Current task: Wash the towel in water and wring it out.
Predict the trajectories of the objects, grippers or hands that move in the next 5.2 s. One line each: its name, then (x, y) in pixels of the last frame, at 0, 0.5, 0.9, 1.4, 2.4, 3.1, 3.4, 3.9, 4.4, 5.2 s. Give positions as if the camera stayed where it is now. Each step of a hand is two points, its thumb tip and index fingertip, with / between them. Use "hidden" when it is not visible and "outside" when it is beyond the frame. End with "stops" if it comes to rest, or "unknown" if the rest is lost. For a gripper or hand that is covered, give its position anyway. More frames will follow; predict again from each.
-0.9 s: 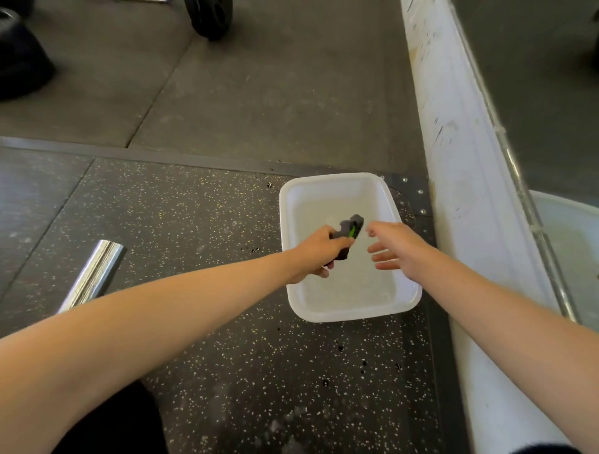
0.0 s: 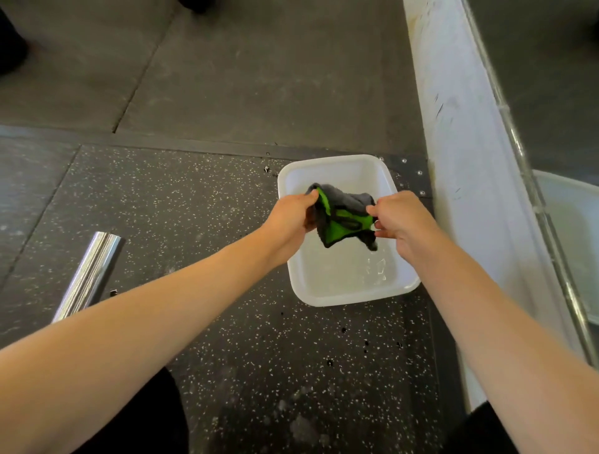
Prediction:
green and gray towel: (343, 216) (330, 195) (330, 205) (321, 170) (340, 205) (321, 212) (309, 195) (312, 177) (307, 187) (286, 241)
left hand: (315, 195)/(327, 199) (295, 178)/(311, 188) (291, 178)/(284, 184) (248, 123)/(254, 150) (335, 234)/(344, 191) (315, 182)/(326, 175) (298, 183)/(310, 169) (293, 171)/(292, 150) (291, 158)/(287, 164) (271, 231)/(267, 233)
right hand: (367, 206)/(371, 204) (370, 175)/(364, 186) (374, 187)/(374, 186) (378, 163)/(385, 156) (327, 115)/(327, 164) (356, 154)/(335, 203) (327, 173)/(322, 177) (322, 171)/(336, 168) (321, 168)/(330, 159) (291, 232)/(300, 227)

